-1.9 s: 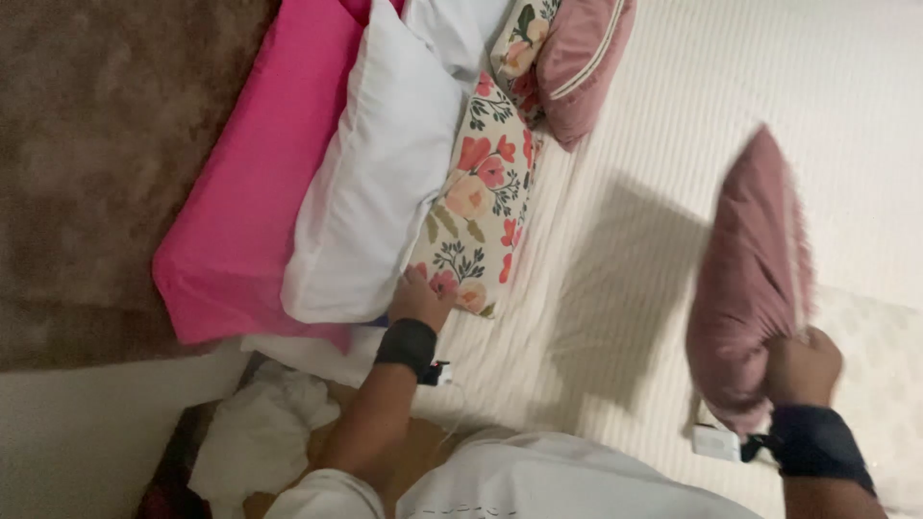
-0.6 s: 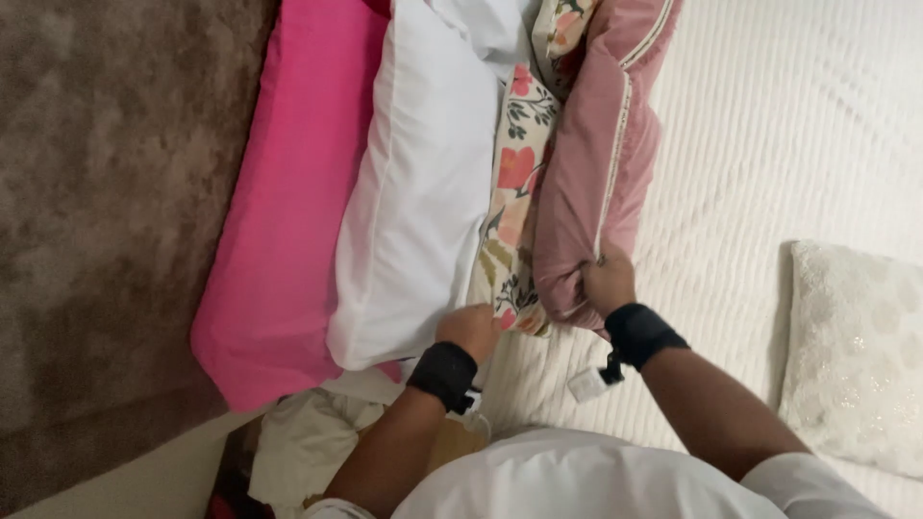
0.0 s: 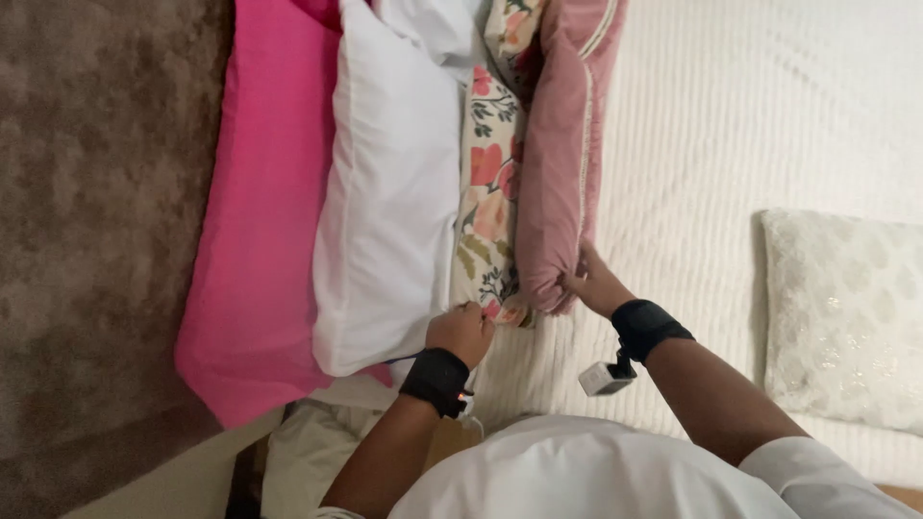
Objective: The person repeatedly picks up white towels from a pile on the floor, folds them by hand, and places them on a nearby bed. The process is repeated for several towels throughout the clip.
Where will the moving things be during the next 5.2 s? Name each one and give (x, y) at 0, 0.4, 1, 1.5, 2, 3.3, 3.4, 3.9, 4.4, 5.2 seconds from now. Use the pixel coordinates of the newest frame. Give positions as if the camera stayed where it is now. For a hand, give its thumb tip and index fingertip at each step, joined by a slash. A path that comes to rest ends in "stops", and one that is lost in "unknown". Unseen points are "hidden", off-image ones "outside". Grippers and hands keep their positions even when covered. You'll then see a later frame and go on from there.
dusty pink cushion with white trim: (560, 176) (598, 206) stops
floral cushion: (493, 199) (472, 208) stops
cream patterned cushion: (854, 317) (854, 317) (854, 317) (876, 344) (790, 278) (653, 133) (650, 103) (645, 90) (613, 114) (613, 114)
left hand: (490, 323)/(477, 318) (552, 342)/(559, 304) (570, 363)/(548, 320) (641, 405)/(617, 385) (814, 484)/(767, 379) (659, 249)/(685, 220) (649, 205)/(677, 173) (601, 211)/(604, 174) (587, 328)/(572, 298) (541, 476)/(526, 455)
right hand: (562, 280)/(572, 240) (593, 308)/(602, 279) (840, 421)/(826, 435) (875, 379)/(856, 370) (794, 383)/(772, 361) (699, 247)/(694, 242) (697, 221)/(693, 213) (666, 270)/(659, 251) (726, 398)/(716, 394) (758, 515)/(767, 488)

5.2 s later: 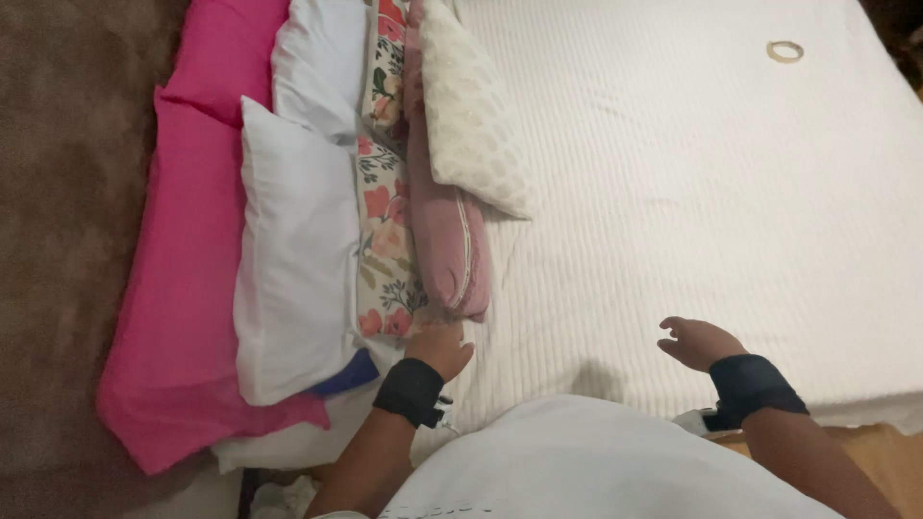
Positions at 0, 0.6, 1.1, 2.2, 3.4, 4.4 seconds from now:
left hand: (470, 345)/(458, 339) (526, 497)/(507, 496) outside outside outside outside
right hand: (662, 343)/(667, 327) (723, 429)/(715, 408) (681, 471)/(676, 453) outside outside outside

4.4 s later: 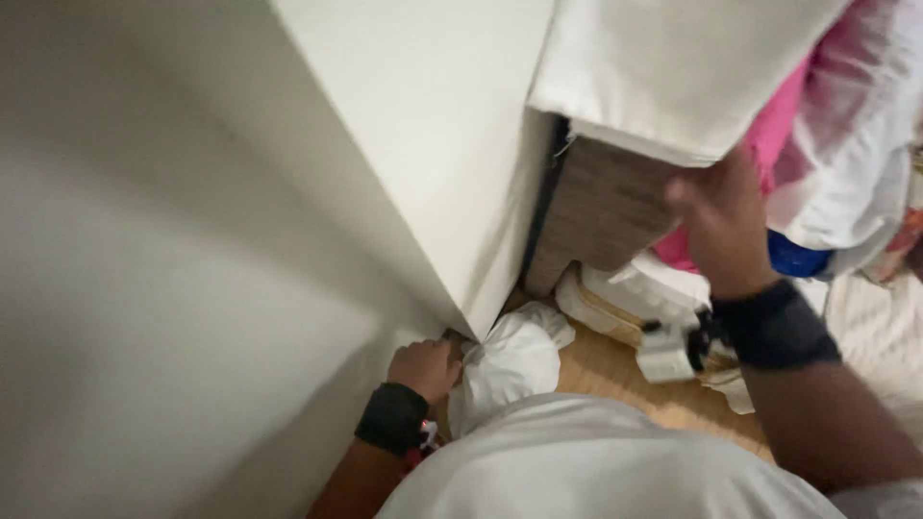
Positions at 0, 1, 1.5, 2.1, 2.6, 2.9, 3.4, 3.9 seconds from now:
white cloth: (678, 69) (701, 149) outside outside outside outside outside outside
left hand: (453, 365)/(438, 359) (620, 280)/(642, 247) (786, 518)/(830, 514) outside (907, 383)/(899, 381) outside outside outside
right hand: (658, 190)/(676, 151) (706, 358)/(713, 357) outside outside outside outside outside outside

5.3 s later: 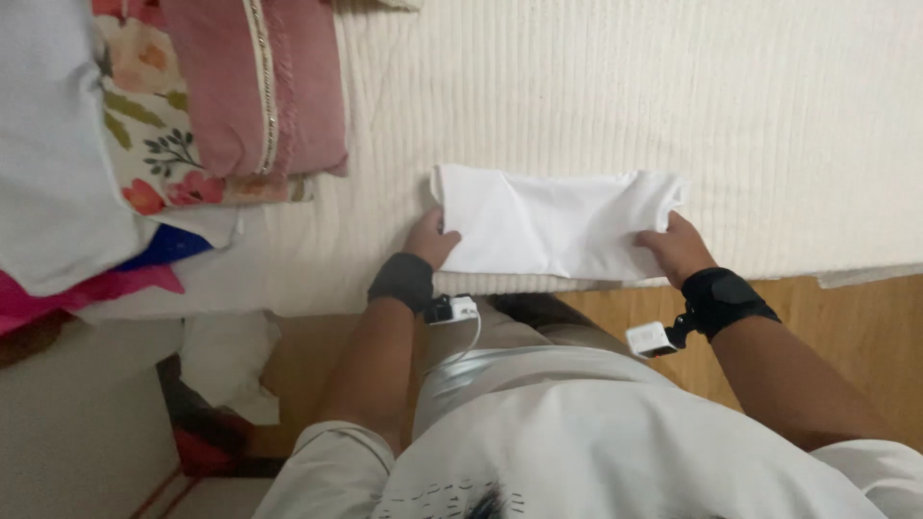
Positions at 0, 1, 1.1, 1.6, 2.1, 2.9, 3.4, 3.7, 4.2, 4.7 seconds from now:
white cloth: (557, 223) (378, 270) (342, 267) (440, 381) outside outside outside outside outside outside
left hand: (455, 234)/(450, 217) (315, 274)/(355, 220) (324, 315)/(364, 265) (421, 377)/(462, 350) outside outside outside outside outside (883, 218)/(842, 211)
right hand: (638, 234)/(638, 222) (417, 289)/(439, 256) (369, 317)/(391, 290) (491, 436)/(516, 370) outside outside outside outside outside outside

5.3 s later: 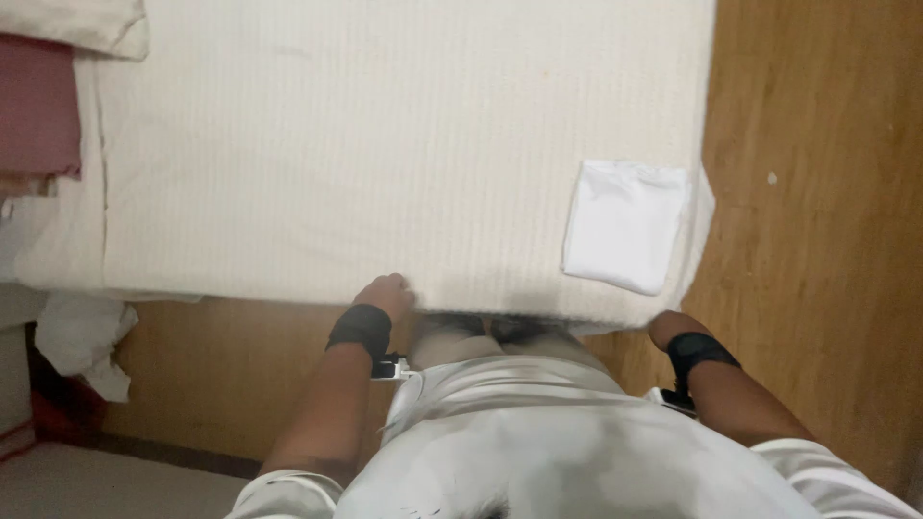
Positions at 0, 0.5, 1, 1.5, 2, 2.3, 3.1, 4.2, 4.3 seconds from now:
left hand: (410, 293)/(403, 285) (324, 309)/(316, 307) (218, 252)/(226, 253) (218, 258)/(226, 260) (223, 264)/(231, 267) (221, 280)/(229, 279) (213, 502)/(219, 497) (2, 485)/(2, 486) outside
right hand: (656, 322)/(658, 324) (561, 296)/(570, 292) (255, 346)/(213, 338) (287, 333)/(244, 315) (371, 336)/(351, 299) (437, 346)/(442, 325) (460, 321)/(461, 311) outside outside

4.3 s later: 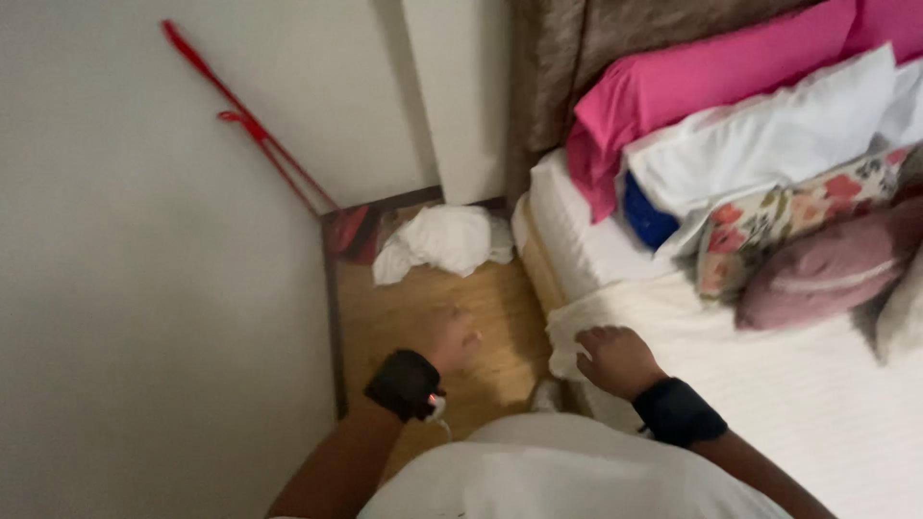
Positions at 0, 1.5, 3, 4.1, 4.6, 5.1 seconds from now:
left hand: (475, 340)/(468, 336) outside outside outside outside outside
right hand: (584, 361)/(584, 344) outside outside outside outside outside

